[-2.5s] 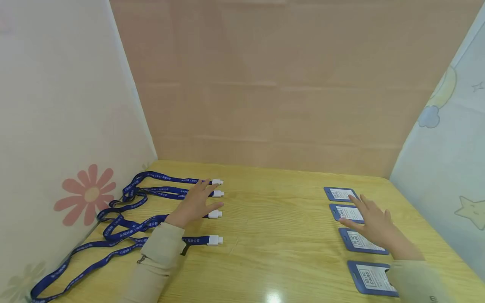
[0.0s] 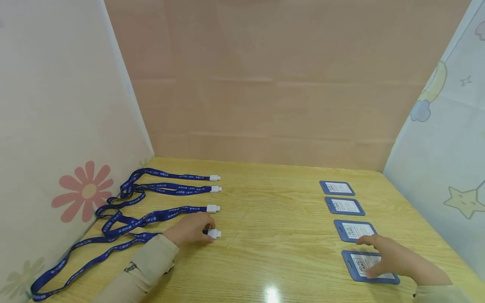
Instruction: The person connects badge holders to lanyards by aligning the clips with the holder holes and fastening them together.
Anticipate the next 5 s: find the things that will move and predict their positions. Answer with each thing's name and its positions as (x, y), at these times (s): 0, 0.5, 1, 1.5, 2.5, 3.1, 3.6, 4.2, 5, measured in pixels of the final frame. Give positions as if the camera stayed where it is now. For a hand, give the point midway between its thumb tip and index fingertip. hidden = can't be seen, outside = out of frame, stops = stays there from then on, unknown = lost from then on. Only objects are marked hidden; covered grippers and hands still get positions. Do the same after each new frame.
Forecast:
blue lanyard with white clip: (117, 248) (117, 249) (119, 249) (126, 249) (133, 247) (137, 246) (140, 245) (142, 246) (146, 245)
left hand: (215, 240) (216, 238) (218, 233) (225, 231) (231, 229) (234, 228) (238, 227) (240, 228) (247, 228)

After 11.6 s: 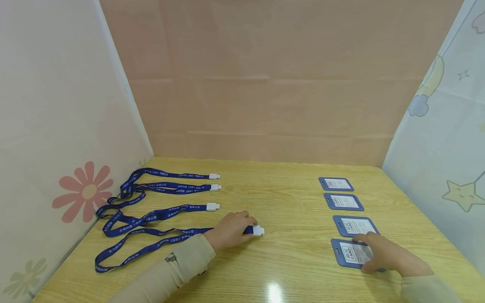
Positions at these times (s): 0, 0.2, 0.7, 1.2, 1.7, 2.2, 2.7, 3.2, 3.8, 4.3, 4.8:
blue lanyard with white clip: (160, 243) (160, 244) (160, 244) (161, 244) (163, 244) (164, 245) (167, 244) (172, 244) (176, 243) (179, 244) (181, 244)
left hand: (260, 235) (259, 235) (260, 235) (260, 236) (262, 237) (264, 238) (266, 239) (271, 241) (275, 243) (277, 245) (279, 245)

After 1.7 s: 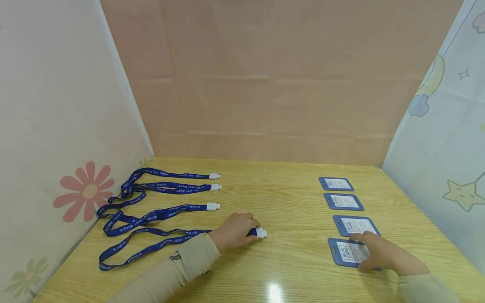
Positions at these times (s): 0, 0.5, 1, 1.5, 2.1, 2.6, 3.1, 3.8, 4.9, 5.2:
blue lanyard with white clip: (163, 243) (165, 244) (167, 244) (172, 243) (176, 243) (179, 243) (181, 243) (183, 244) (188, 246) (189, 246)
left hand: (262, 237) (264, 238) (266, 239) (271, 240) (275, 242) (277, 244) (279, 245) (283, 245) (288, 245) (290, 246)

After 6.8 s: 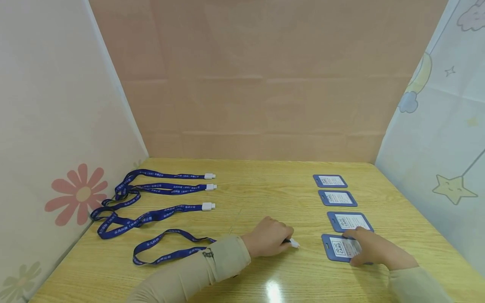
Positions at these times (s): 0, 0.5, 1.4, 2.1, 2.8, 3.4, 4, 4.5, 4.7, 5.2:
blue lanyard with white clip: (194, 249) (197, 250) (201, 252) (202, 252) (203, 250) (209, 243) (213, 241) stops
left hand: (292, 248) (296, 251) (303, 253) (306, 254) (311, 254) (310, 253) (314, 251) (317, 251) stops

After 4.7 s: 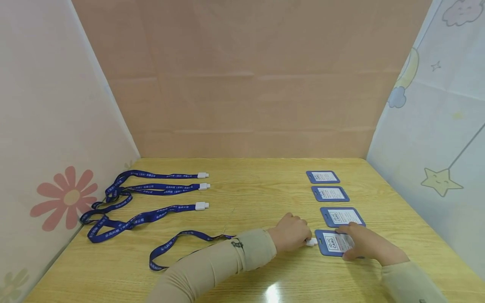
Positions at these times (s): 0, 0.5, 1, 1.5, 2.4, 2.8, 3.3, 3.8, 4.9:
left hand: (311, 247) (314, 248) (315, 249) (313, 249) (313, 250) (313, 249) (313, 250) (313, 250) (212, 201)
right hand: (346, 248) (345, 248) (344, 248) (343, 247) (341, 249) (340, 248) (340, 248) (339, 247) (358, 211)

